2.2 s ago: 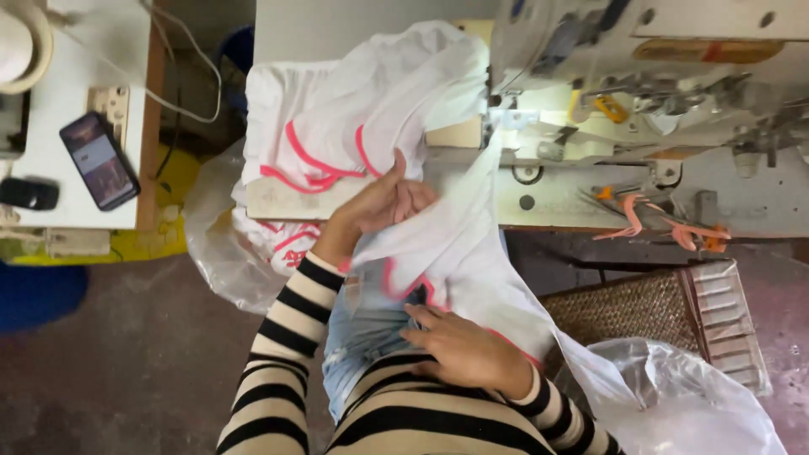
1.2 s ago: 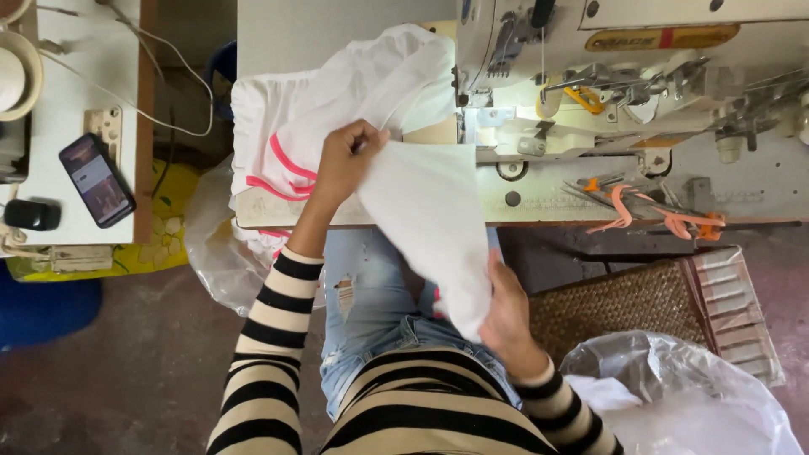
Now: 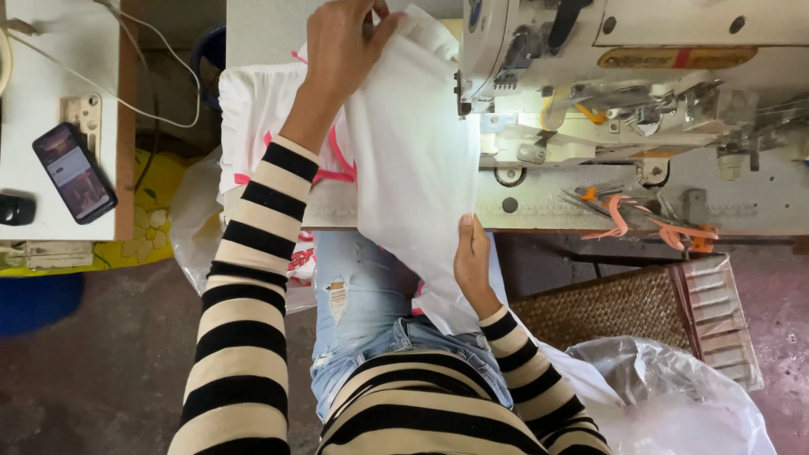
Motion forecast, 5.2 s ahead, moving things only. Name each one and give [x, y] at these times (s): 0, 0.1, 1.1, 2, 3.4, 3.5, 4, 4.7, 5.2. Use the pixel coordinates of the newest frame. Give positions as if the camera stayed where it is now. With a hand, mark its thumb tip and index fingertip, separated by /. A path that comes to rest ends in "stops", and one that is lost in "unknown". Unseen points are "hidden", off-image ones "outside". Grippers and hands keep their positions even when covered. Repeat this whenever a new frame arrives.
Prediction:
white shorts with pink trim: [417, 171] [415, 166] [409, 183] [412, 147] [407, 99] [401, 105] [391, 128] [374, 122] [374, 122]
white shorts with pink trim: hidden hidden hidden [574, 344] [534, 280] [493, 253] [491, 238] [446, 248] [427, 215]
left hand: [399, 15]/[381, 23] [394, 5]/[376, 13] [343, 116]/[342, 127] [375, 226]/[368, 221] [396, 78]/[363, 84] [361, 95]/[333, 81] [346, 142]/[339, 128] [423, 208]/[428, 209] [390, 135]/[392, 132]
right hand: [468, 217]/[467, 241] [467, 211]/[467, 236] [470, 249]/[453, 261] [472, 170]/[460, 188] [490, 208]/[470, 213] [514, 252]/[506, 255] [501, 281]/[502, 280] [454, 296]/[447, 282] [486, 201]/[478, 206]

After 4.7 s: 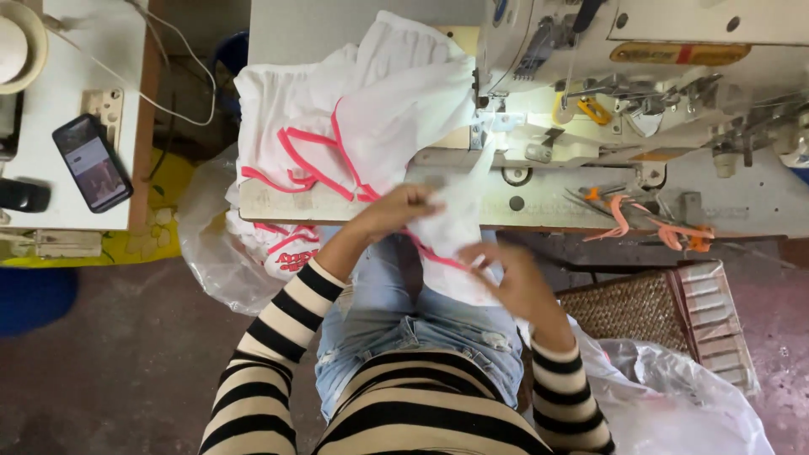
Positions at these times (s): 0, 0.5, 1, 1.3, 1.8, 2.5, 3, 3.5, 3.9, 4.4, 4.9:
white shorts with pink trim: [458, 234] [441, 202] [449, 218] [445, 223] [446, 194] [440, 141] [424, 167] [426, 158] [435, 127] [428, 124] [434, 114]
left hand: [435, 197]/[439, 200] [407, 126]/[409, 123] [408, 133]/[404, 132] [419, 154]/[408, 154] [415, 105]/[402, 108] [413, 18]/[394, 11] [356, 176]/[354, 180] [350, 90]/[352, 99] [347, 77]/[344, 68] [368, 198]/[361, 202] [365, 139]/[359, 145]
right hand: [467, 276]/[460, 263] [495, 193]/[487, 199] [493, 245]/[474, 246] [484, 255]/[469, 261] [482, 222]/[471, 233] [474, 178]/[471, 202] [487, 198]/[469, 204] [481, 235]/[462, 246] [478, 193]/[472, 215] [486, 173]/[470, 190] [483, 228]/[467, 251]

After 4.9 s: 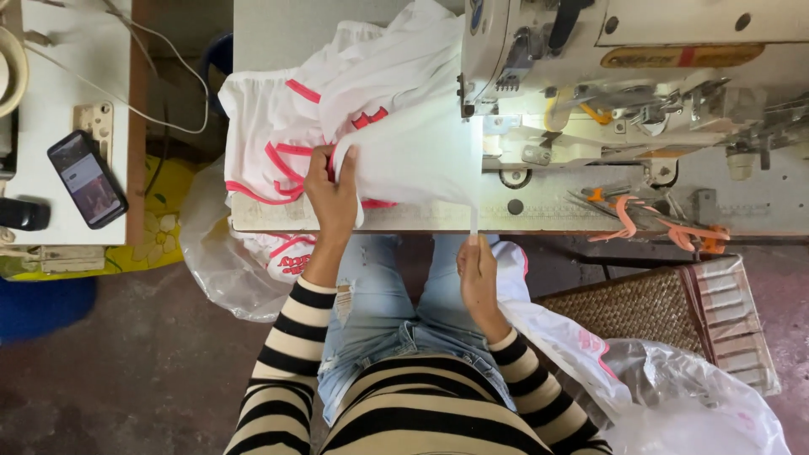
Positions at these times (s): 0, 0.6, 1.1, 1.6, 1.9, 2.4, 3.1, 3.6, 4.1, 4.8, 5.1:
white shorts with pink trim: [407, 133] [390, 100] [378, 133] [384, 113] [384, 113] [384, 113] [384, 113] [384, 113] hidden hidden hidden
white shorts with pink trim: [556, 335] [543, 298] [513, 245] [463, 264] [470, 256] [432, 213] [443, 241] [439, 193] [425, 158] [413, 183] [416, 175]
left hand: [348, 150]/[342, 157] [389, 88]/[336, 64] [309, 141]/[273, 114] [419, 219]/[439, 214] [470, 220]/[445, 206] [399, 125]/[389, 120] [420, 162]/[409, 147] [412, 92]/[400, 85] [403, 13]/[389, 4] [366, 165]/[363, 171] [365, 125]/[364, 137]
right hand: [477, 236]/[461, 260] [492, 205]/[485, 198] [550, 259]/[550, 264] [462, 279]/[455, 252] [498, 200]/[495, 190] [496, 187]/[491, 185] [488, 260]/[472, 260] [479, 227]/[478, 251] [472, 201]/[471, 225] [478, 214]/[461, 218] [477, 232]/[460, 235]

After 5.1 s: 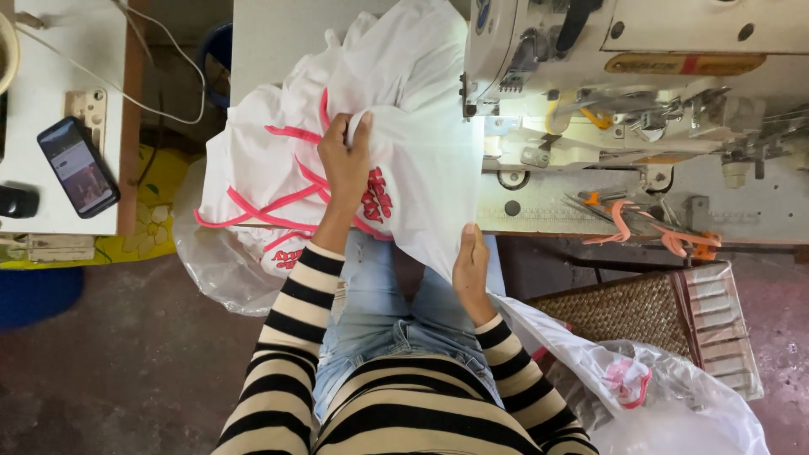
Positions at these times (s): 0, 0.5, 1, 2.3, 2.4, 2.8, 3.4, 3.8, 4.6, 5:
white shorts with pink trim: [415, 171] [406, 141] [410, 134] [397, 83] [393, 84] [394, 87] [393, 74] stops
white shorts with pink trim: [582, 360] [582, 360] [582, 360] [498, 236] [501, 240] [604, 265] [453, 228] [445, 216] [457, 199] [461, 168]
left hand: [364, 119]/[363, 131] [351, 75]/[347, 74] [351, 187]/[350, 177] [367, 84]/[353, 76] [345, 79]/[324, 64] [368, 125]/[375, 127] [406, 136]/[403, 139] [403, 120]/[399, 113] [415, 106]/[403, 107] [417, 52]/[399, 59]
right hand: [472, 230]/[456, 233] [471, 186]/[466, 210] [478, 187]/[468, 197] [508, 240]/[503, 233] [516, 260]/[518, 252] [522, 275]/[512, 261] [488, 190]/[494, 179] [497, 202]/[482, 210] [483, 230]/[467, 242] [473, 194]/[472, 219]

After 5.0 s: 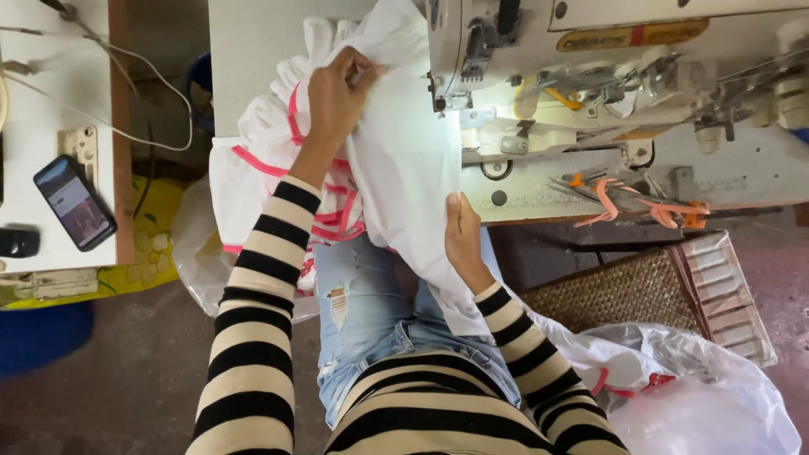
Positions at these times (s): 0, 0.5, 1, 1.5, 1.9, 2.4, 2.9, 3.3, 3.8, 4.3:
white shorts with pink trim: [411, 177] [401, 156] [400, 186] [391, 163] [381, 133] [385, 147] [376, 146] [365, 114] [366, 110] [347, 104]
white shorts with pink trim: hidden hidden hidden hidden [533, 329] [533, 329] [533, 329] [533, 329] [512, 311] [507, 266]
left hand: [383, 66]/[367, 75] [400, 195]/[369, 176] [349, 147]/[350, 159] [345, 73]/[333, 106] [325, 35]/[324, 57] [349, 205]/[349, 198] [324, 125]/[326, 125] [315, 68]/[320, 82] [355, 92]/[339, 97] [462, 215]/[455, 204]
right hand: [453, 197]/[456, 221] [459, 164]/[449, 182] [468, 232]/[454, 244] [464, 230]/[464, 253] [455, 184]/[459, 209] [459, 181]/[454, 189] [461, 268]/[456, 293] [455, 222]/[453, 245] [462, 188]/[446, 192] [544, 355]/[552, 335]

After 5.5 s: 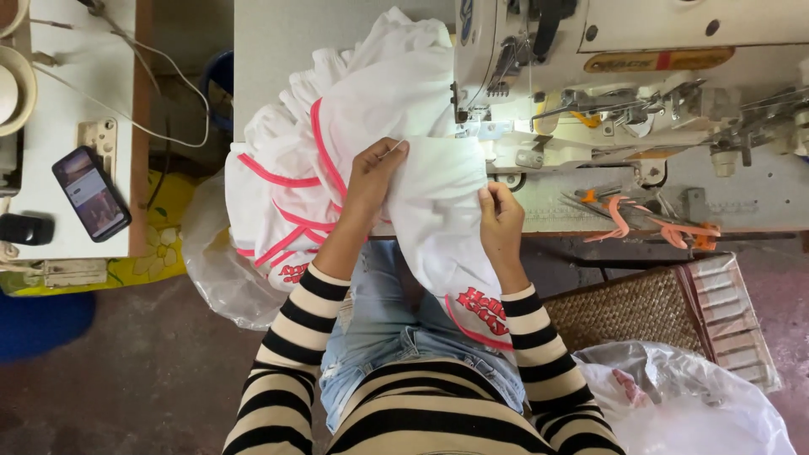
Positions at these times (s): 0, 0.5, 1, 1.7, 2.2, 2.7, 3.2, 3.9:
white shorts with pink trim: [449, 234] [441, 235] [440, 209] [427, 157] [412, 154] [407, 164] [407, 168] [397, 147]
left hand: [400, 142]/[401, 152] [395, 152]/[392, 158] [401, 137]/[386, 144] [388, 46]/[366, 70] [419, 218]/[401, 198] [371, 204]/[362, 214] [357, 135]/[346, 147] [402, 218]/[358, 183]
right hand: [488, 189]/[480, 191] [482, 243]/[455, 245] [481, 236]/[465, 249] [467, 191]/[466, 215] [474, 169]/[461, 183] [476, 169]/[459, 184] [478, 201]/[464, 221] [476, 166]/[462, 186]

